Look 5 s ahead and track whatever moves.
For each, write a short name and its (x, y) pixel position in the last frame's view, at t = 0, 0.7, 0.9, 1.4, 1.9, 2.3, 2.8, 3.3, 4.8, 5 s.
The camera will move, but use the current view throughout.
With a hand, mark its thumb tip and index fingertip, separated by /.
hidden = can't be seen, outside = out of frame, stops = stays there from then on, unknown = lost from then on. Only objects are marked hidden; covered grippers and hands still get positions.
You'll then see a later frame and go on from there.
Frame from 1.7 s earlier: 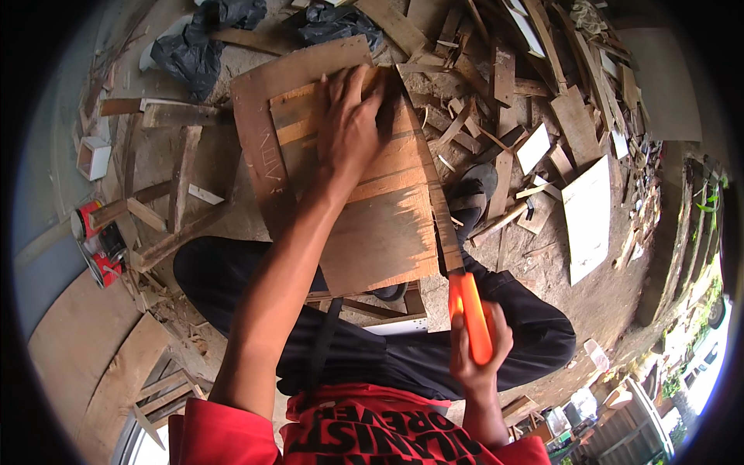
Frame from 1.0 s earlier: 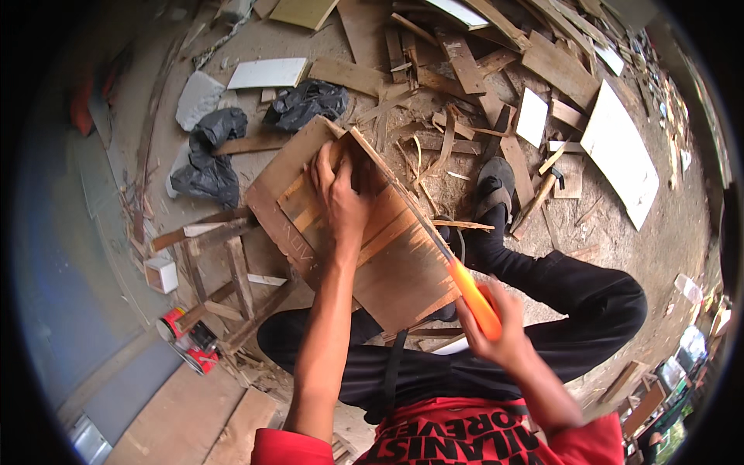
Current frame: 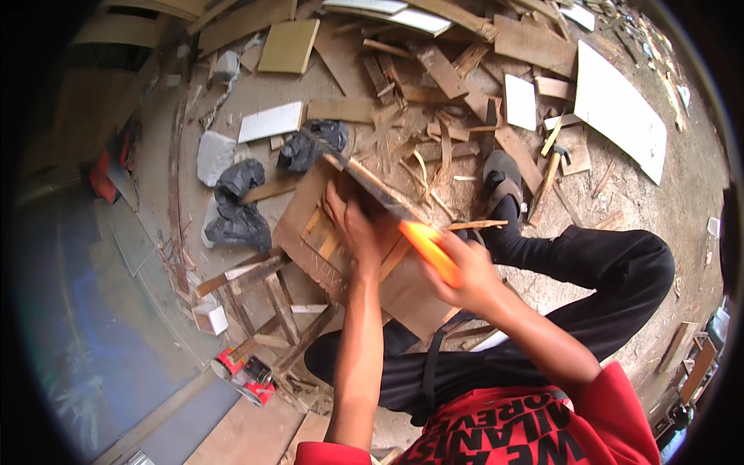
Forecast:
hand saw with orange handle: (395, 209) (442, 247) (452, 259) (472, 271) (399, 188) (426, 220) (484, 286) (480, 272) (454, 227) (415, 170)
left hand: (370, 196)/(351, 177) (371, 195)/(349, 174) (375, 195)/(355, 173) (376, 195)/(356, 171) (373, 188)/(360, 178) (378, 191)/(360, 172) (373, 188)/(355, 169) (373, 182)/(355, 167) (373, 178)/(353, 163) (375, 174)/(352, 160)
right hand: (426, 272)/(431, 249) (466, 310)/(470, 286) (467, 304)/(474, 291) (495, 322)/(498, 311) (413, 233)/(425, 224) (439, 268)/(449, 256) (494, 336)/(504, 325) (492, 324)/(504, 315) (462, 271)/(474, 263) (421, 200)/(434, 198)

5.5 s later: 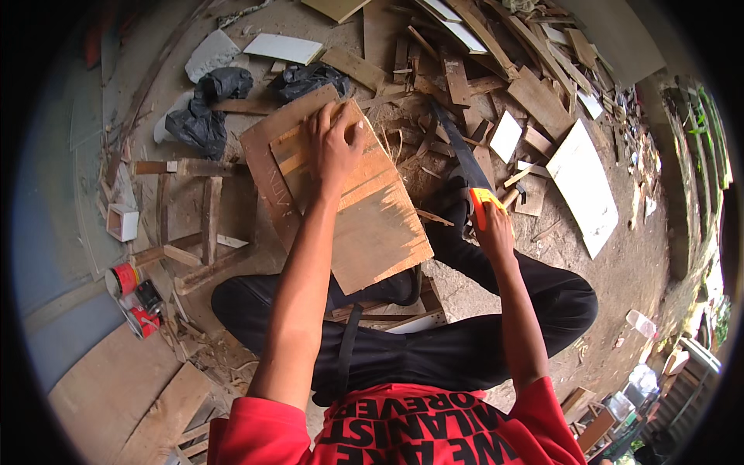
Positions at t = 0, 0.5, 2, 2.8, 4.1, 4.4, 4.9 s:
plywood board with peeling veneer: (355, 198) (351, 196) (351, 195) (355, 281) (365, 281) (351, 283) (359, 245)
left hand: (360, 123)/(349, 103) (353, 126)/(343, 105) (360, 124)/(335, 100) (320, 241)/(311, 186) (340, 208)/(316, 188) (319, 210)/(297, 192) (333, 170)/(298, 156)
right hand: (471, 219)/(486, 205) (376, 153)/(378, 165) (361, 126)/(358, 141) (364, 213)/(351, 224) (365, 244)/(362, 254) (395, 231)/(385, 242) (421, 228)/(413, 231)

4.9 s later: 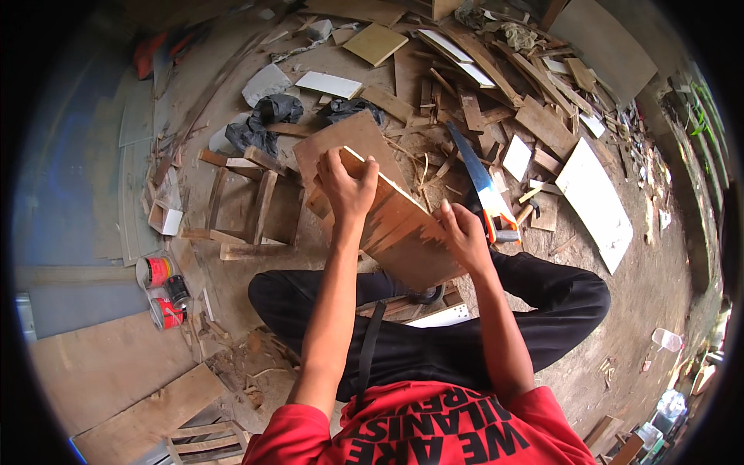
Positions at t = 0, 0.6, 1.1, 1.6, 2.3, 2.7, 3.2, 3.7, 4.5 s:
plywood board with peeling veneer: (393, 223) (379, 215) (333, 206) (251, 209) (241, 202) (245, 200) (247, 197) (243, 198) (248, 204)
left hand: (376, 160)/(350, 149) (302, 201)/(287, 199) (294, 226)/(297, 219) (222, 252)/(213, 252) (226, 226)/(232, 226) (217, 224)/(228, 224) (218, 224)/(230, 227) (220, 233)/(236, 227) (264, 240)/(275, 242)
right hand: (443, 208)/(437, 218) (442, 232)/(448, 241) (419, 240)/(420, 225) (304, 219)/(303, 212) (281, 207)/(283, 201) (287, 208)/(289, 203) (284, 207)/(288, 206) (289, 210)/(293, 211) (298, 222)/(304, 224)

